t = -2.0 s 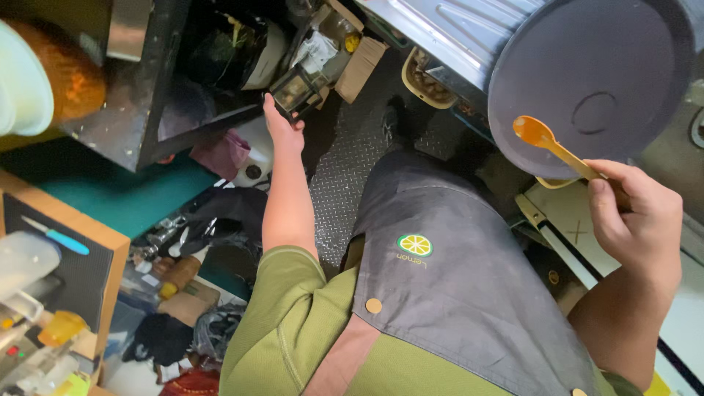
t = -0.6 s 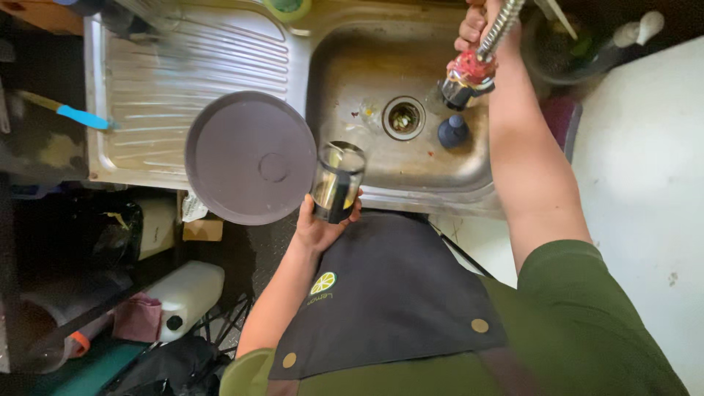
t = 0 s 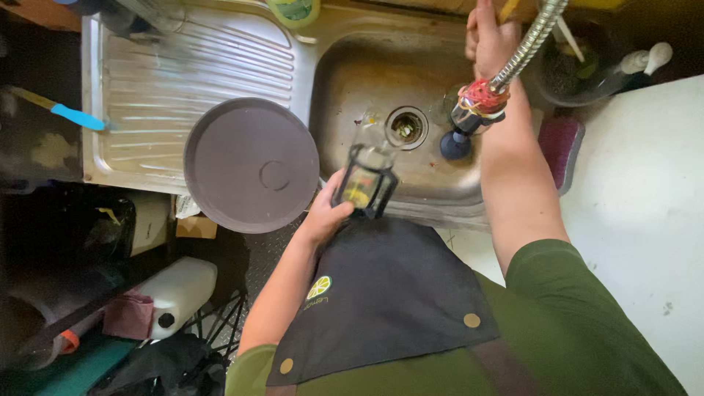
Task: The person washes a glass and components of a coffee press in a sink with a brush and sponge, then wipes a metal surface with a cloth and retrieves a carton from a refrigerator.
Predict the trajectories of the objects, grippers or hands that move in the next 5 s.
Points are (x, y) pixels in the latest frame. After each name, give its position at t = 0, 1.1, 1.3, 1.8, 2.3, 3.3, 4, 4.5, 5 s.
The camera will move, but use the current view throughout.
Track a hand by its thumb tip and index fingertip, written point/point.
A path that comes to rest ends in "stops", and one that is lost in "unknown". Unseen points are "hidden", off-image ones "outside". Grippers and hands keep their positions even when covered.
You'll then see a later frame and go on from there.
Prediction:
glass coffee press beaker with black frame: (367, 178) (415, 110) stops
orange plastic spoon: (509, 9) (401, 131) (403, 124) (430, 116) (424, 114) (432, 134) (397, 145) (398, 145) (392, 145)
left hand: (351, 208)/(356, 169) (382, 167)/(378, 136) (381, 175)/(381, 147) (379, 178)/(382, 155) (380, 185)/(381, 162) (423, 161)/(418, 164) (382, 174)/(380, 176) (388, 174)/(388, 174) (385, 174)/(383, 177)
right hand: (484, 0)/(475, 27) (423, 140)/(418, 132) (419, 137)/(414, 125) (444, 133)/(446, 134) (447, 128)/(435, 111) (448, 106)/(444, 103) (433, 92)/(430, 99) (421, 110)/(411, 109) (417, 114)/(406, 109)

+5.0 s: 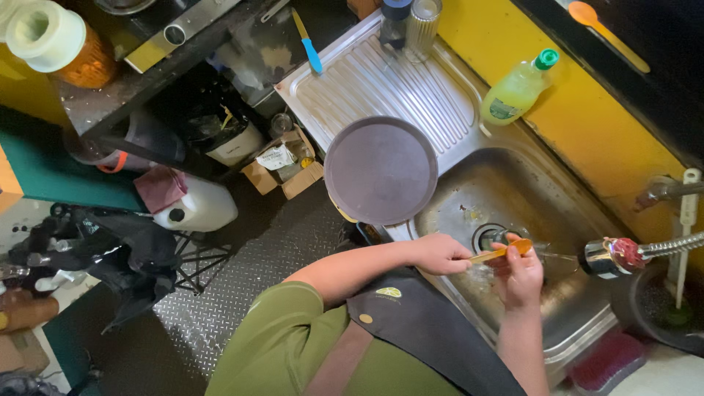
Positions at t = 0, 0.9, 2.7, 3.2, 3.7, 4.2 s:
orange plastic spoon: (498, 253) (470, 261) outside (670, 12) hidden hidden
white-handled brush with green sponge head: (685, 242) (685, 242) (685, 242) (685, 242) (692, 284) (625, 372)
dish soap bottle with green cap: (516, 91) (516, 91) (516, 91) (516, 91) (516, 91) (502, 89)
left hand: (466, 267)/(458, 268) (441, 269)/(426, 263) (651, 42)/(643, 39) (570, 165)/(594, 162) (472, 180)/(484, 169) (507, 89)/(502, 61)
right hand: (520, 248)/(515, 238) (565, 243)/(556, 258) (516, 323)/(518, 309) (642, 311)/(650, 299) (695, 279)/(703, 272) (661, 390)/(648, 369)

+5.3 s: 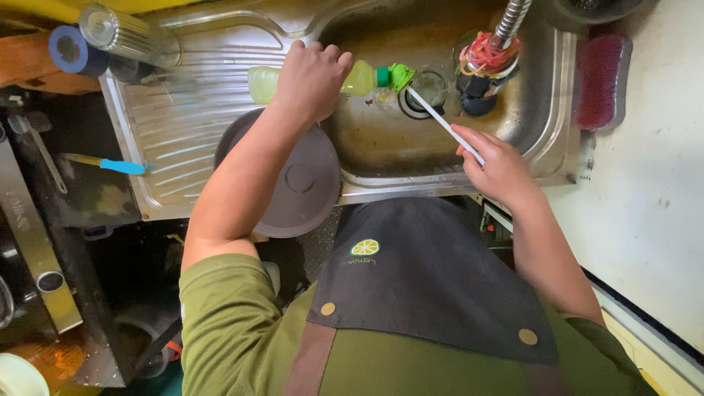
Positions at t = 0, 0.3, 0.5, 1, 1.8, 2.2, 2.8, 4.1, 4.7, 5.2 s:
glass coffee press beaker with black frame: (426, 91) (426, 91) (426, 91) (426, 91) (462, 80) (507, 63) (490, 51) (270, 220) (208, 394) outside
white-handled brush with green sponge head: (442, 121) (445, 120) (471, 138) (494, 158) (568, 138) (572, 136) (570, 131) (375, 154) (313, 260) outside
dish soap bottle with green cap: (319, 80) (317, 75) (309, 23) outside outside stops
left hand: (326, 83)/(336, 67) (329, 87)/(334, 59) (312, 41)/outside outside (443, 109)/(442, 108) (452, 87)/(442, 85) (458, 72)/(447, 66) (354, 178)/(348, 174) (315, 275)/(311, 275) (272, 364)/(250, 366)
right hand: (466, 152)/(454, 125) (465, 155)/(457, 129) (485, 168)/(475, 144) (500, 182)/(500, 178) (537, 147)/(536, 154) (539, 146)/(539, 150) (541, 143)/(541, 146) (420, 141)/(405, 140) (351, 219)/(363, 205) (306, 329)/(308, 317)

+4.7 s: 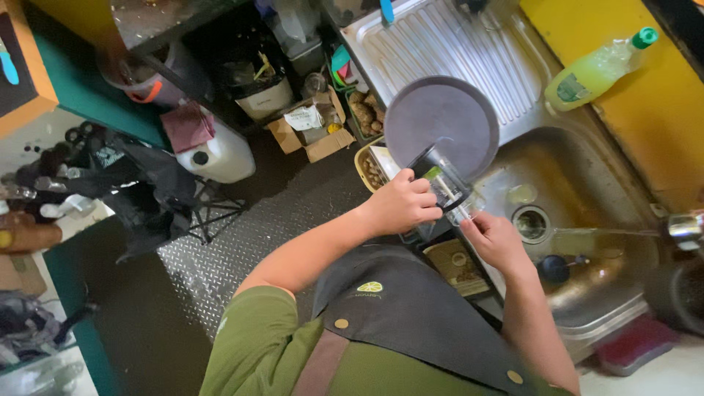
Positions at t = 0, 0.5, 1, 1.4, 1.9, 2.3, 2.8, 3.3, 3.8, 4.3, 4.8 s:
glass coffee press beaker with black frame: (444, 185) (320, 217) (300, 217) (299, 212) (313, 188) (303, 177) (255, 189) (257, 193) (262, 196) (261, 199) (249, 195)
white-handled brush with green sponge head: (462, 211) (359, 229) (344, 221) (347, 204) (381, 194) (412, 167) (359, 185) (310, 205) (301, 206) (302, 207) (334, 204)
left hand: (427, 218)/(429, 215) (304, 221)/(294, 201) (264, 204)/(277, 193) (267, 198)/(277, 187) (273, 173)/(283, 160) (262, 168)/(273, 154) (213, 181)/(225, 165) (218, 181)/(229, 163) (228, 184)/(238, 168) (225, 185)/(233, 169) (213, 185)/(220, 166)
right hand: (461, 223)/(469, 227) (354, 235)/(356, 230) (337, 223)/(330, 216) (337, 216)/(332, 208) (388, 196)/(380, 189) (401, 179)/(398, 172) (354, 191)/(350, 185) (310, 207)/(304, 198) (295, 207)/(286, 197) (295, 208)/(288, 198) (326, 214)/(325, 206)

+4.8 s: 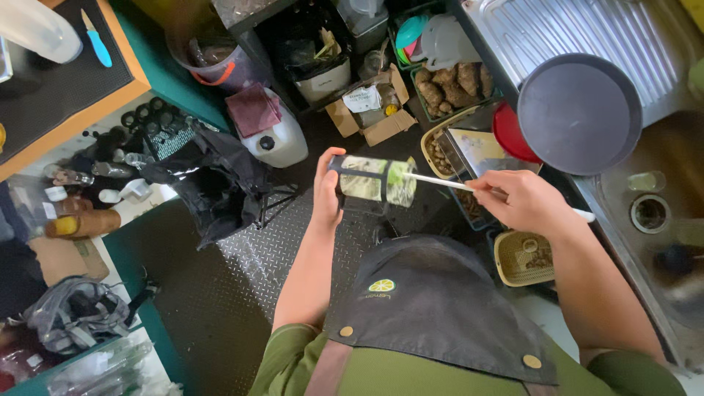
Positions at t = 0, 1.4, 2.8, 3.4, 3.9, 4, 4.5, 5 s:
glass coffee press beaker with black frame: (374, 181) (497, 122) outside outside outside outside outside outside
white-handled brush with green sponge head: (484, 191) (539, 202) outside outside outside outside outside outside
tall ribbed drinking glass: (690, 231) (690, 231) (690, 231) (690, 231) (690, 231) (690, 231) (690, 231) outside
left hand: (335, 171)/(340, 151) (432, 161)/(414, 139) outside (654, 242)/(694, 231) (629, 215)/(670, 220) (627, 211)/(658, 218) (674, 223)/(687, 220) outside
right hand: (475, 202)/(469, 193) (554, 205)/(550, 200) outside outside outside outside outside/(678, 390) (682, 388)/(669, 377)

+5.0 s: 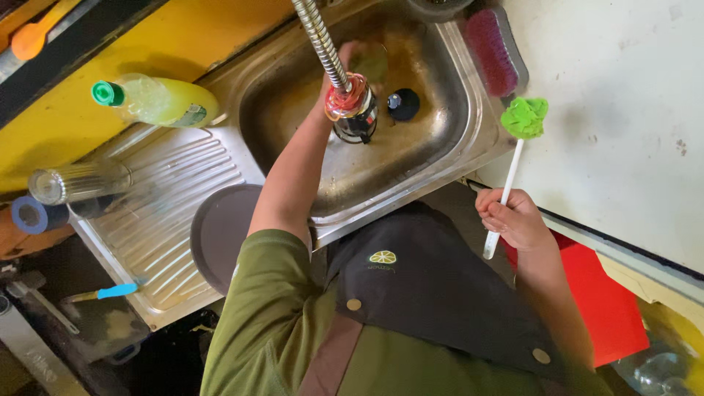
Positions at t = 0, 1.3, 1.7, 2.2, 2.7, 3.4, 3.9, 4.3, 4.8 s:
white-handled brush with green sponge head: (509, 179) (405, 164) (351, 194) (308, 204) (382, 178) (352, 171) (358, 164) (370, 169) (362, 160)
tall ribbed drinking glass: (368, 62) (297, 188) (297, 202) (261, 223) (361, 178) (301, 181) (290, 185) (287, 185) (283, 185)
left hand: (371, 77)/(358, 41) (311, 184)/(282, 166) (308, 209)/(306, 181) (250, 247)/(181, 238) (325, 196)/(313, 183) (260, 203)/(256, 182) (246, 204)/(247, 182) stops
right hand: (495, 208)/(484, 211) (438, 183)/(428, 182) (360, 195)/(348, 191) (334, 201)/(319, 203) (390, 179)/(381, 173) (372, 174)/(358, 172) (391, 166)/(378, 161) (399, 169)/(387, 169) (392, 167)/(374, 166)

